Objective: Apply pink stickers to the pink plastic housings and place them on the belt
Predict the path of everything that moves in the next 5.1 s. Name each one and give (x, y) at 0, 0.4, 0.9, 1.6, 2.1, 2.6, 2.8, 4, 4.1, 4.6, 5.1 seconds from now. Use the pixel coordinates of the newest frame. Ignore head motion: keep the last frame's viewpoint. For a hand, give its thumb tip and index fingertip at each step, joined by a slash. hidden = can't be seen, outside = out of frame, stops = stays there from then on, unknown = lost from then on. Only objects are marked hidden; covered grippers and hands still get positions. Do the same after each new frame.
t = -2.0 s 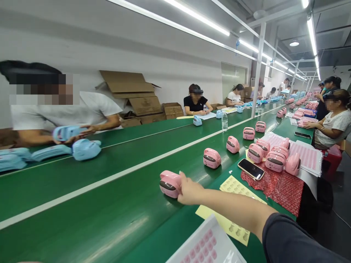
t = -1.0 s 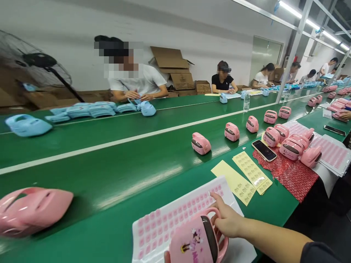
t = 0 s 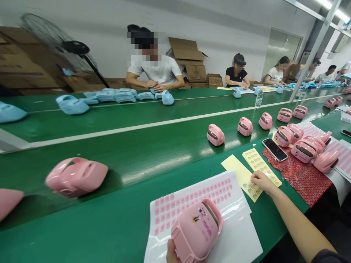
pink plastic housing: (197, 230) (203, 220) (206, 218) (194, 228) outside (164, 237) (173, 229) (179, 229) (179, 229) (198, 240) (203, 240)
left hand: (167, 234)/(182, 219) (187, 216)/(186, 205) (190, 218)/(186, 207) (171, 230)/(176, 216) outside (136, 260)/(157, 224) (147, 249)/(170, 214) (165, 238)/(184, 210) (163, 240)/(178, 210) outside/(182, 225) outside/(192, 221)
right hand: (252, 180)/(253, 181) (225, 198)/(229, 199) (211, 212)/(216, 212) (210, 193)/(210, 196) (170, 205)/(159, 206) (179, 223)/(189, 206) (180, 222)/(191, 206) (185, 225)/(190, 196) (187, 221)/(193, 194) (199, 218)/(188, 199) (201, 229)/(185, 214)

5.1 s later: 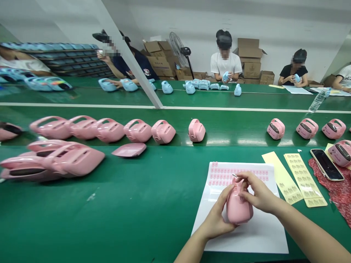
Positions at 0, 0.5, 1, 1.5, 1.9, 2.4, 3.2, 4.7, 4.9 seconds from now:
pink plastic housing: (239, 204) (238, 205) (241, 208) (240, 152) (255, 131) (273, 132) stops
pink plastic housing: (197, 131) (197, 131) (197, 131) (197, 131) (200, 128) (230, 142) (239, 196) (249, 187) (251, 188)
left hand: (235, 224)/(234, 186) (235, 224)/(234, 188) (235, 230)/(237, 194) (218, 175)/(214, 165) (198, 127)/(200, 129) (238, 166)/(237, 163) (212, 191)/(225, 180) (234, 180)/(233, 173) (238, 181)/(233, 173)
right hand: (242, 195)/(235, 178) (242, 200)/(239, 187) (243, 186)/(245, 167) (248, 146)/(250, 137) (261, 129)/(267, 121) (239, 150)/(245, 136) (276, 175)/(275, 177) (275, 178)/(276, 184) (253, 183)/(256, 188)

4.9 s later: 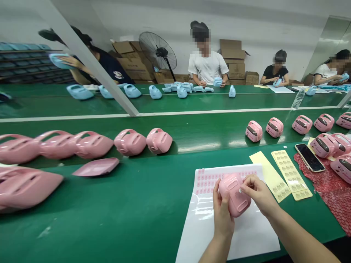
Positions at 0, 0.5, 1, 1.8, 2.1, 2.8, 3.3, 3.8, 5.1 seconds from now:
pink plastic housing: (235, 194) (232, 195) (216, 201) (198, 214) (209, 199) (221, 191) (221, 194) (232, 205) (231, 212)
left hand: (225, 187)/(221, 179) (222, 189)/(218, 181) (204, 193)/(207, 186) (186, 213)/(192, 199) (191, 198)/(200, 184) (211, 189)/(221, 177) (214, 190)/(222, 178) (236, 227)/(222, 186) (233, 233)/(227, 196)
right hand: (240, 187)/(245, 191) (237, 188)/(241, 194) (235, 174)/(234, 177) (208, 170)/(205, 164) (230, 181)/(236, 175) (234, 191)/(236, 191) (236, 181)/(244, 165) (238, 190)/(235, 174) (229, 211)/(229, 176)

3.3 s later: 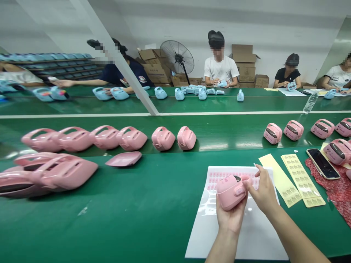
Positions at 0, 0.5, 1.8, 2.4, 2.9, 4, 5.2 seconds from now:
pink plastic housing: (232, 191) (242, 202) (241, 208) (244, 195) (244, 186) (264, 132) (264, 132)
white sheet of pink stickers: (237, 212) (237, 212) (237, 212) (237, 212) (237, 212) (256, 208) (254, 224)
left hand: (224, 188)/(231, 177) (246, 225)/(233, 184) (243, 230)/(238, 194) (227, 183)/(235, 176) (239, 181)/(231, 168) (228, 189)/(225, 192) (241, 189)/(235, 193)
right hand: (246, 180)/(254, 165) (249, 189)/(246, 173) (240, 207)/(241, 174) (243, 183)/(239, 180) (242, 176)/(240, 171) (242, 175)/(237, 162) (241, 206)/(236, 175)

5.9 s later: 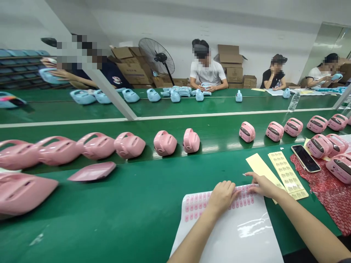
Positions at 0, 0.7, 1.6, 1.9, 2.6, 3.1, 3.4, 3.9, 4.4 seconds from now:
pink plastic housing: (191, 141) (191, 141) (191, 141) (196, 140) (236, 182) (225, 199) (222, 199) (230, 195) (233, 194)
white sheet of pink stickers: (228, 225) (227, 224) (226, 201) stops
left hand: (239, 190)/(233, 191) (237, 187)/(230, 191) (207, 160)/(204, 159) (199, 136)/(198, 139) (212, 187)/(210, 177) (205, 198)/(213, 188) (204, 199)/(209, 187) (221, 188)/(222, 181) (226, 187)/(221, 182)
right hand: (249, 191)/(244, 176) (244, 190)/(239, 173) (240, 168)/(241, 160) (242, 166)/(242, 157) (244, 174)/(248, 161) (280, 179)/(280, 182) (278, 183)/(278, 185) (270, 179)/(270, 184) (239, 188)/(242, 193)

